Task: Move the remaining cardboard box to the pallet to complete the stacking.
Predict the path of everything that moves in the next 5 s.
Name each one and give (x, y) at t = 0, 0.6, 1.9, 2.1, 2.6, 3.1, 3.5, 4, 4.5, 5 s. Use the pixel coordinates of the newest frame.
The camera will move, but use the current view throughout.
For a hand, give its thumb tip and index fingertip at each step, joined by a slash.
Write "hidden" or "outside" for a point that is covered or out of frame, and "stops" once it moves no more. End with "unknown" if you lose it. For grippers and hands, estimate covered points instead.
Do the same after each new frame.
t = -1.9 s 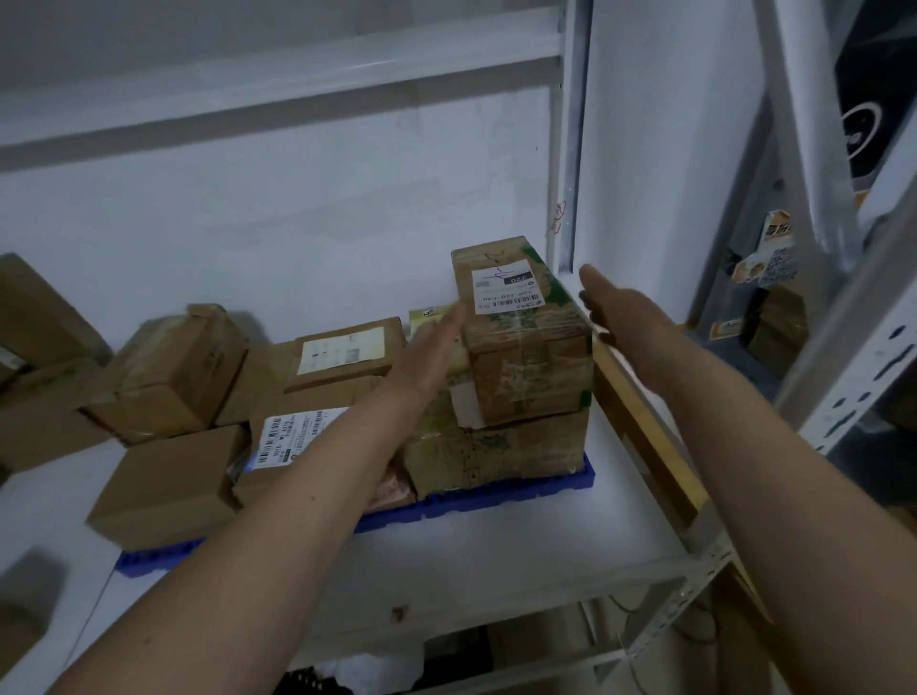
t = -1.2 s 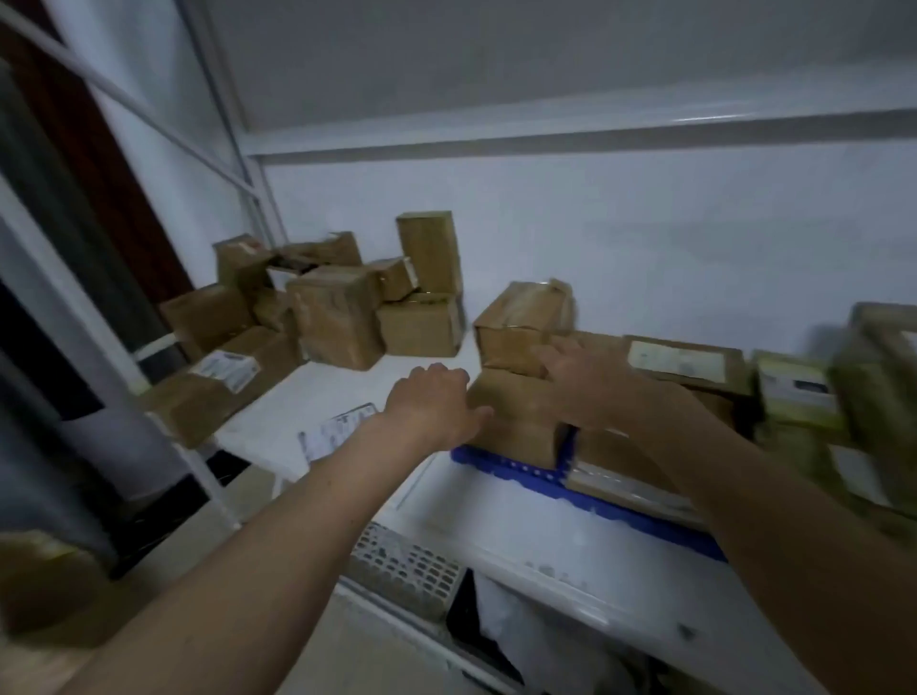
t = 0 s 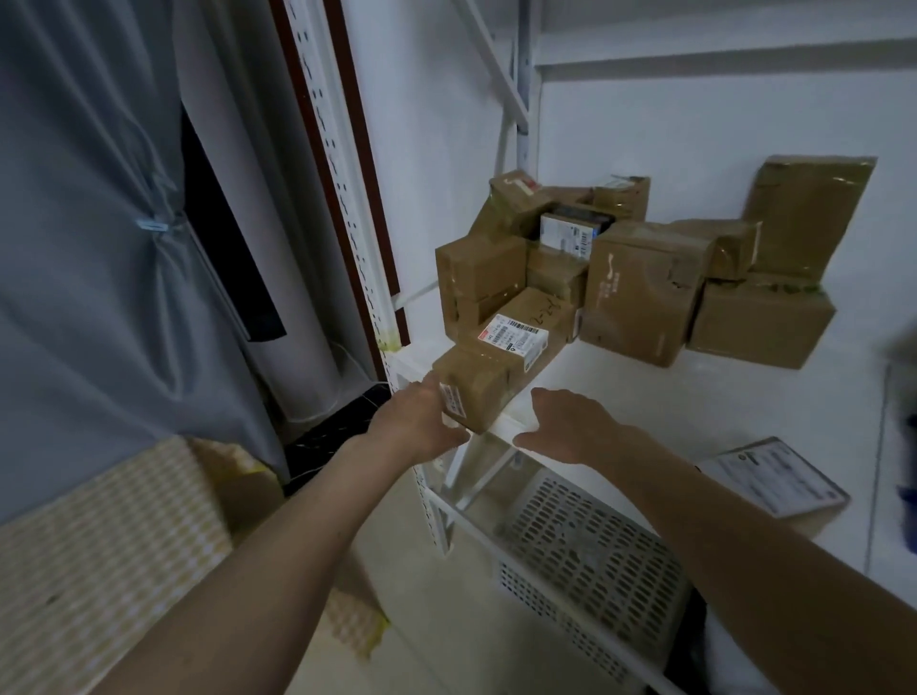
long cardboard box with red-marked label: (504, 354) (502, 356) (668, 335) (818, 365) outside outside outside outside outside outside
left hand: (471, 429)/(442, 371) (462, 393)/(466, 336) (578, 415)/(612, 340) (723, 470)/(768, 377) outside unknown
right hand: (513, 427)/(530, 403) (474, 394)/(496, 372) (568, 396)/(630, 357) (726, 438)/(777, 386) unknown

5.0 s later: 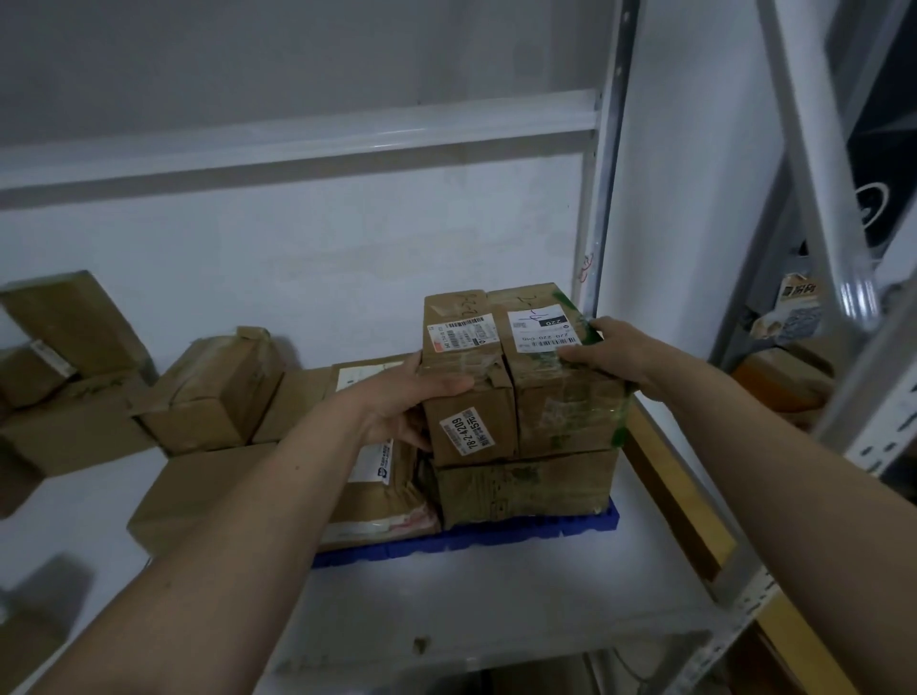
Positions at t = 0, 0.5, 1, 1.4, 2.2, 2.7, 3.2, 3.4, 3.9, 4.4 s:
left hand: (483, 391)/(465, 361) (463, 354)/(441, 317) (275, 497)/(254, 463) (79, 619)/(56, 553) outside outside outside outside outside outside
right hand: (555, 353)/(567, 344) (498, 360)/(516, 320) (292, 491)/(295, 423) (119, 609)/(117, 520) outside outside outside outside outside outside

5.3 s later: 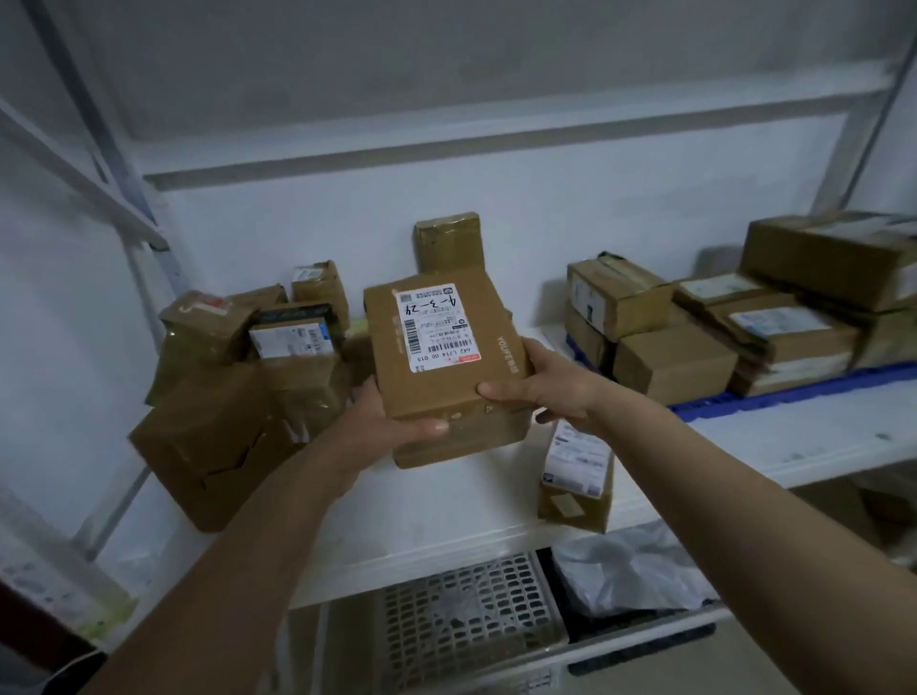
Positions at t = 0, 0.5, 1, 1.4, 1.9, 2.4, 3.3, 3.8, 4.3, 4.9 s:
wide cardboard box with handwritten label: (447, 363) (667, 266) (811, 256) (785, 230) (766, 232) (775, 245) (761, 258) stops
left hand: (454, 431)/(425, 366) (714, 310)/(673, 268) (878, 247)/(808, 258) (834, 224)/(773, 235) (789, 230)/(763, 214) (798, 246)/(774, 226) (785, 220)/(736, 209) (716, 349)/(671, 329) (698, 426)/(639, 411) (456, 585)/(377, 567)
right hand: (476, 387)/(496, 346) (734, 277)/(733, 242) (902, 212)/(884, 222) (854, 191)/(836, 210) (824, 200)/(812, 209) (825, 213)/(816, 227) (801, 214)/(782, 197) (708, 327)/(675, 314) (696, 406)/(646, 388) (476, 511)/(426, 465)

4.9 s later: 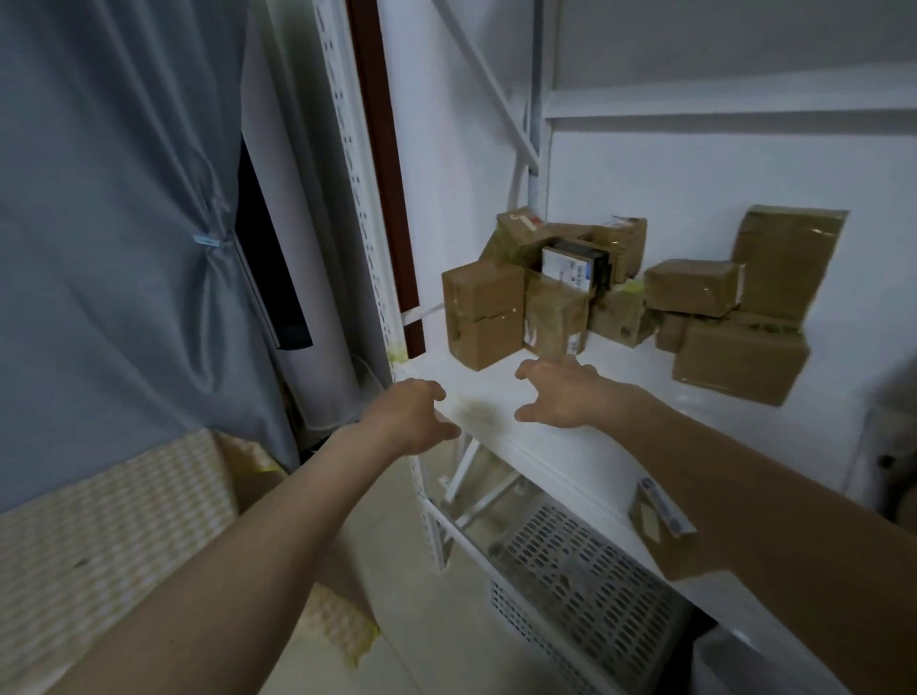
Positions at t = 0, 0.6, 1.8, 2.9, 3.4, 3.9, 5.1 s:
cardboard box with 070 label: (484, 312) (484, 312) (489, 324) (534, 353) (771, 450) outside outside
left hand: (462, 425)/(444, 388) (420, 381)/(404, 356) (465, 306)/(466, 313) (465, 405)/(495, 328) (685, 511)/(734, 418) outside outside
right hand: (512, 410)/(516, 369) (463, 334)/(481, 314) (481, 306)/(499, 305) (491, 345)/(543, 338) (757, 457)/(836, 445) outside outside

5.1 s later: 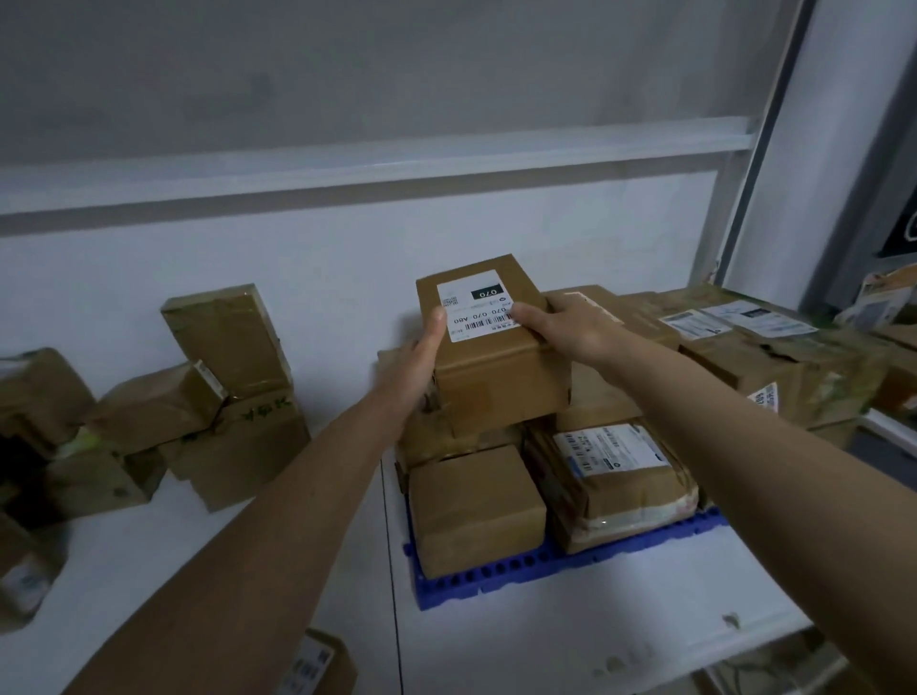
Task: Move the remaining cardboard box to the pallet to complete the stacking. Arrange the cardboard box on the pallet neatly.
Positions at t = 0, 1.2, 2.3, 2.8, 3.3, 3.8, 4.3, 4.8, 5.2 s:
cardboard box with 070 label: (491, 341) (471, 319) (489, 450) (486, 447) (484, 443) (489, 444) stops
small cardboard box with large white label: (315, 668) (315, 668) (315, 668) (315, 668) (315, 668) (315, 668) (315, 668) (315, 668) (279, 682)
left hand: (454, 305)/(462, 326) (442, 315)/(446, 312) (383, 400)/(457, 421) (419, 414)/(444, 422) (430, 424)/(442, 424) (408, 388)/(393, 395) (292, 591)/(255, 556) outside outside/(213, 675)
right hand: (512, 300)/(522, 312) (527, 249)/(554, 265) (566, 401)/(548, 404) (550, 402)/(547, 400) (548, 404)/(548, 398) (542, 396)/(558, 353) (363, 589)/(330, 516) outside/(320, 639) outside/(346, 582)

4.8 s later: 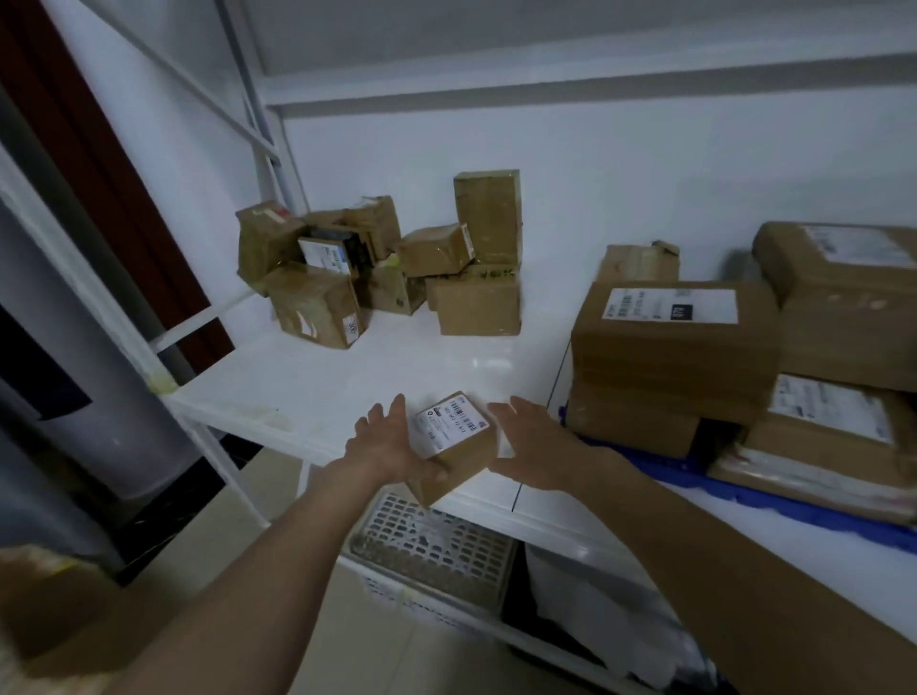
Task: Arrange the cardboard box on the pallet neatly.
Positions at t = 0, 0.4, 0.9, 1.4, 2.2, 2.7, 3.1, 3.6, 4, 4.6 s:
small cardboard box with large white label: (450, 446) (447, 435) (592, 340) outside (887, 378) (886, 377) (901, 394) hidden hidden hidden
left hand: (445, 476)/(396, 393) (452, 454)/(425, 400) (574, 360)/(587, 296) outside (827, 409)/(833, 321) (823, 391)/(835, 336) (709, 273)/(707, 247) (400, 335)/(394, 307) (332, 337)/(329, 312) (394, 291)/(388, 262)
right hand: (484, 460)/(486, 403) (489, 444)/(513, 377) (600, 371)/(658, 245) outside (895, 427)/outside (895, 410)/(913, 330) (717, 279)/(713, 228) (432, 344)/(426, 308) (358, 343)/(364, 310) (422, 295)/(439, 267)

